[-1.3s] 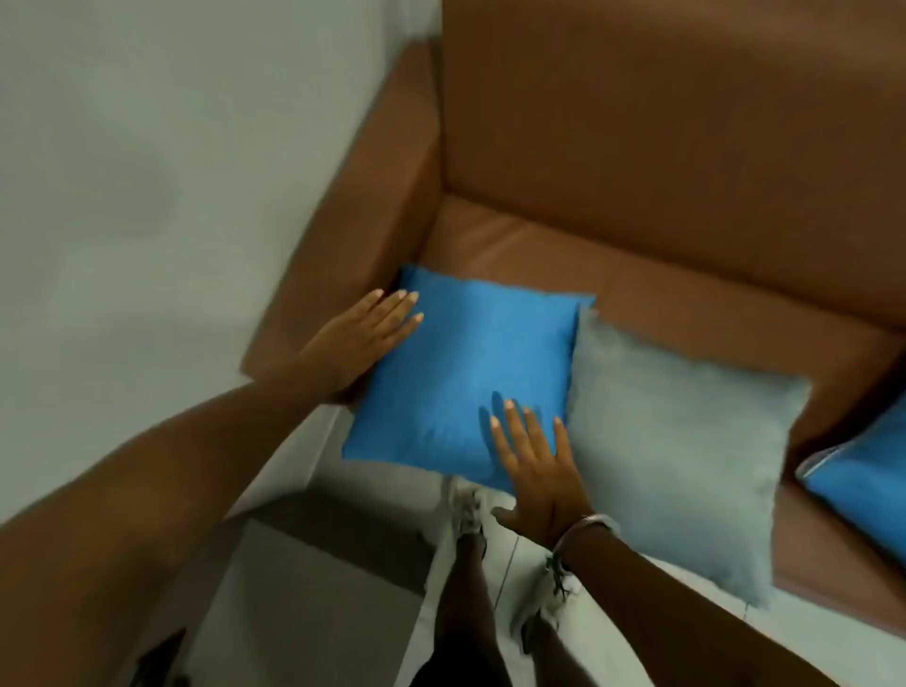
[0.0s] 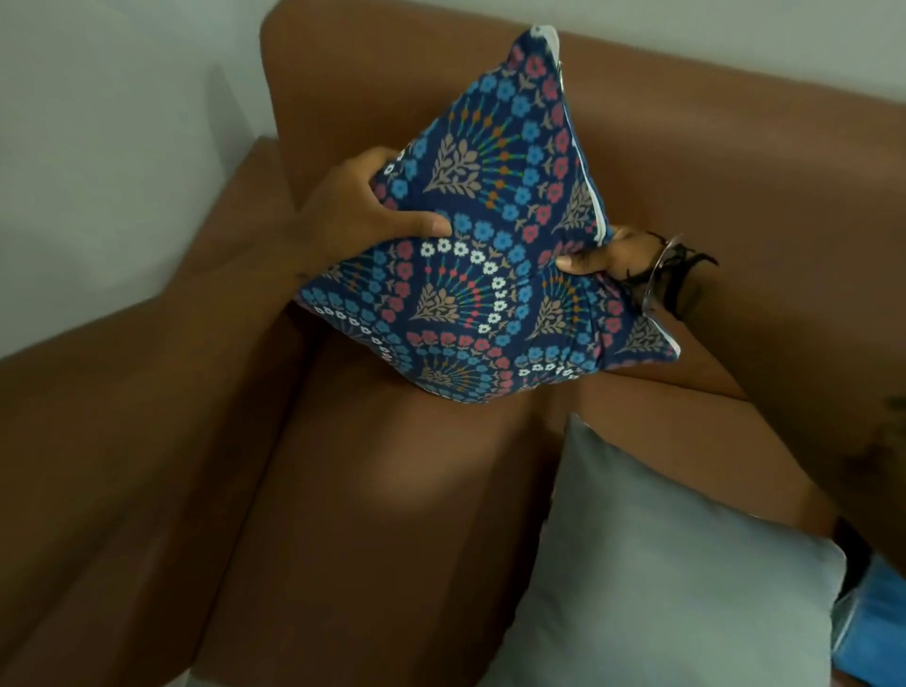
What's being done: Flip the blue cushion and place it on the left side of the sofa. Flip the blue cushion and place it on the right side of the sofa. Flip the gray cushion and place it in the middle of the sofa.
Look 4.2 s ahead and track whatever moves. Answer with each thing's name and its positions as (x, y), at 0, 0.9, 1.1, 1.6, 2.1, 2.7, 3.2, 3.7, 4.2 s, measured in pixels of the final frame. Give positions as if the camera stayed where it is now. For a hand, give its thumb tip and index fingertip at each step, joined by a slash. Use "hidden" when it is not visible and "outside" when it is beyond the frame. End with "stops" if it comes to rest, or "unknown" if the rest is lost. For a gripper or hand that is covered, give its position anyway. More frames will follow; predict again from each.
blue cushion with fan-patterned side: (484, 258) (569, 328) stops
blue cushion with fan-patterned side: (875, 630) (875, 630) outside outside (873, 360) (888, 366) stops
gray cushion with cream floral side: (672, 588) (672, 588) (672, 588) (672, 588) (672, 588) (672, 588) (655, 582) (847, 529) (770, 389)
left hand: (444, 229)/(419, 178) (835, 677)/(890, 604) outside outside outside outside/(876, 552) outside/(652, 649) (902, 501)/outside (806, 327)/(764, 281)
right hand: (557, 267)/(544, 241) outside outside outside outside outside (764, 671)/(751, 635) outside outside

